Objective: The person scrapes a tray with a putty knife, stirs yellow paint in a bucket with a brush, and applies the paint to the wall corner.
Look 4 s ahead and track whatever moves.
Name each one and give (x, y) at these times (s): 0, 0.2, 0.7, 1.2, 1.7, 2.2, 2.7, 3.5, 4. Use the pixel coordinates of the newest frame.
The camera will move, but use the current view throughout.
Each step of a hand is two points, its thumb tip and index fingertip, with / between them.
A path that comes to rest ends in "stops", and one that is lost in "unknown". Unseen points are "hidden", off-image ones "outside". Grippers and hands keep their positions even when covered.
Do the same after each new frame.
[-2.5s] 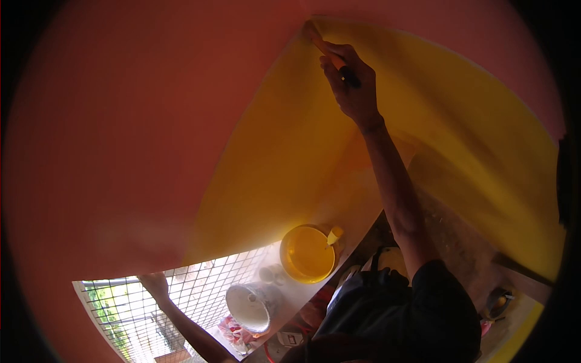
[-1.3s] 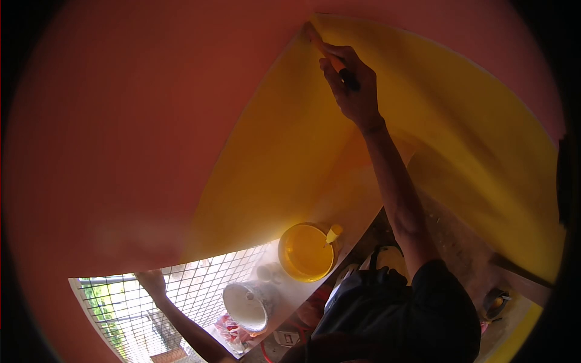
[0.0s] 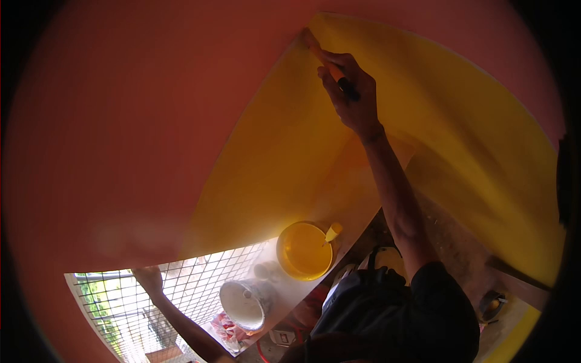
paintbrush with orange and black handle: (330, 65) (329, 67) (326, 73) (379, 89) (354, 61) (335, 64) (333, 66) (331, 70) (328, 75)
right hand: (321, 72)/(325, 58) (321, 73)/(325, 59) (320, 80)/(322, 65) (401, 99)/(385, 87) (352, 66)/(356, 59) (329, 67)/(335, 60) (326, 70)/(332, 60) (324, 75)/(329, 65) (322, 81)/(327, 69)

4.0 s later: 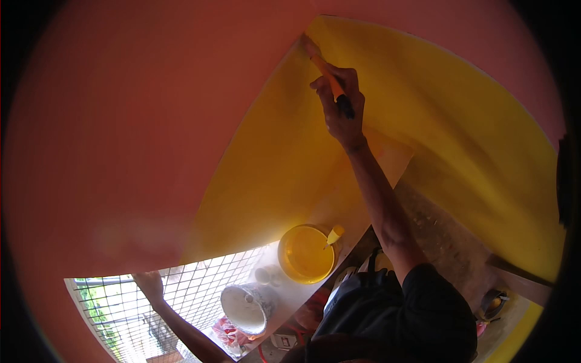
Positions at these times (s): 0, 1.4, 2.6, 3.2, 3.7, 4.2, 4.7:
paintbrush with orange and black handle: (330, 77) (321, 89) (358, 69) (360, 59) (362, 49) (353, 51) (352, 55)
right hand: (323, 83)/(328, 72) (315, 99)/(319, 83) (353, 73)/(354, 66) (360, 63)/(361, 57) (362, 49)/(360, 45) (346, 53)/(350, 48) (346, 57)/(350, 53)

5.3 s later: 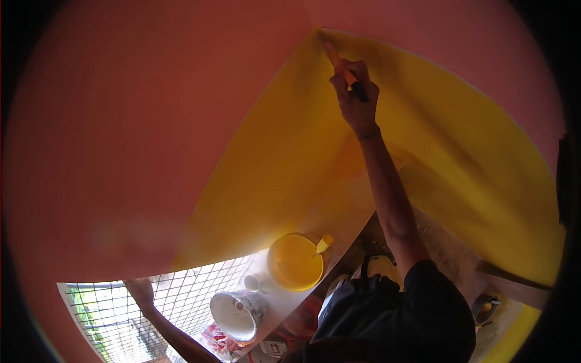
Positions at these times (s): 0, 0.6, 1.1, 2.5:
paintbrush with orange and black handle: (343, 68) (349, 67) (348, 65) (355, 69)
right hand: (337, 71)/(339, 70) (342, 70)/(345, 67) (342, 67)/(344, 60) (349, 72)/(354, 63)

